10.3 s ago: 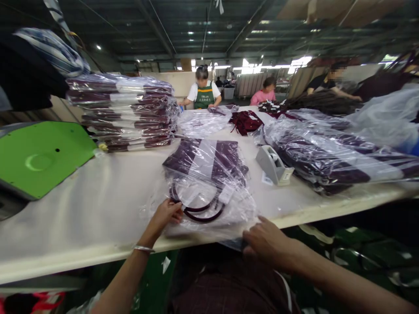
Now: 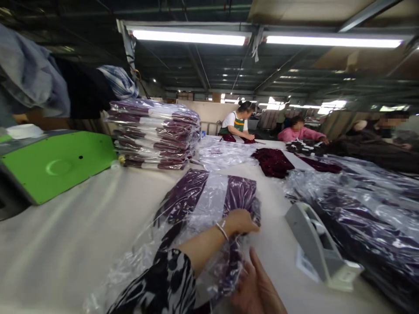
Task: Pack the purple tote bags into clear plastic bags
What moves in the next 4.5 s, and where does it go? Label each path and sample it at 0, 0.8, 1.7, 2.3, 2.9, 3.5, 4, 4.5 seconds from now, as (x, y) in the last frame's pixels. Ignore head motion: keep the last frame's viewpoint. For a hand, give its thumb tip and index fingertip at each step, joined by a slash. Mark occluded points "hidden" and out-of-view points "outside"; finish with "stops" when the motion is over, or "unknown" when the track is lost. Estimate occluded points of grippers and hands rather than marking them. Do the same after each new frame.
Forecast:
purple tote bag: (209, 214) (216, 208) (217, 212) (219, 214) (218, 214) (215, 218) (219, 213) (220, 211)
clear plastic bag: (200, 229) (216, 220) (221, 234) (222, 238) (224, 241) (223, 247) (224, 240) (217, 240)
left hand: (259, 237)/(251, 232) (209, 225)/(214, 207) (214, 294)/(222, 263) (220, 281)/(223, 273) (138, 277)/(141, 256) (146, 269)/(138, 275) (118, 278)/(116, 266) (136, 254)/(141, 238)
right hand: (246, 248)/(230, 252) (245, 229)/(246, 231) outside (216, 283)/(208, 276) unknown

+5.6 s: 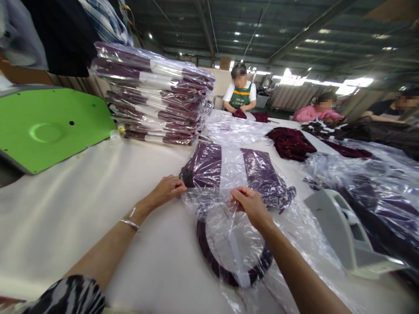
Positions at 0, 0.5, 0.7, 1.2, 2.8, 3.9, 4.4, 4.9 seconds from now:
clear plastic bag: (240, 208) (240, 207) (240, 208) (242, 208) (238, 229) (244, 234) (252, 237) (246, 223)
left hand: (186, 188)/(182, 192) (197, 184)/(196, 181) (221, 191)/(220, 188) (223, 189)/(222, 187) (144, 244)/(141, 254) (147, 271)/(138, 278) (171, 222)/(184, 221) (172, 202)/(172, 204)
right hand: (231, 191)/(232, 195) (230, 192)/(232, 196) (233, 190)/(233, 195) (231, 192)/(235, 194) (190, 216)/(187, 204) (177, 220)/(184, 202) (181, 247)/(171, 233) (192, 227)/(196, 214)

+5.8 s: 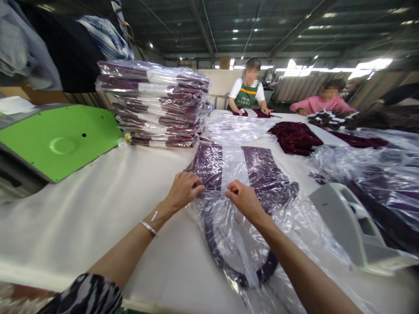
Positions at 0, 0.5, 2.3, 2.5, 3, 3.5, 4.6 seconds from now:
purple tote bag: (237, 188) (237, 188) (234, 192) (233, 189) (234, 187) (232, 186) (220, 178)
clear plastic bag: (244, 207) (241, 204) (246, 215) (243, 212) (236, 203) (237, 202) (221, 199)
left hand: (201, 187)/(200, 186) (219, 190)/(213, 190) stops
right hand: (227, 193)/(226, 191) (228, 191)/(227, 187) (404, 290)/(416, 304) (347, 255)/(349, 263) (226, 195)/(231, 196) (228, 189)/(239, 173) (261, 199)/(265, 197)

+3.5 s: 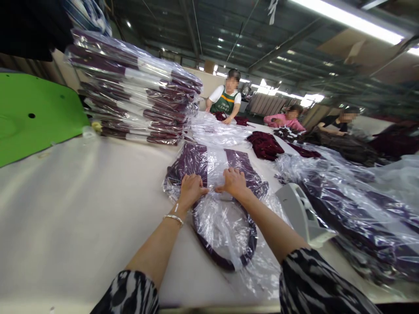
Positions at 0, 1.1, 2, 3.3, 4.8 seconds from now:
purple tote bag: (217, 184) (208, 177) (213, 187) (206, 177) (203, 177)
clear plastic bag: (223, 199) (209, 196) (211, 192) (203, 182) (197, 183)
right hand: (215, 186)/(225, 172) (244, 195)/(247, 194) (224, 217)/(226, 227) (202, 181)/(202, 184) (339, 228)/(332, 225)

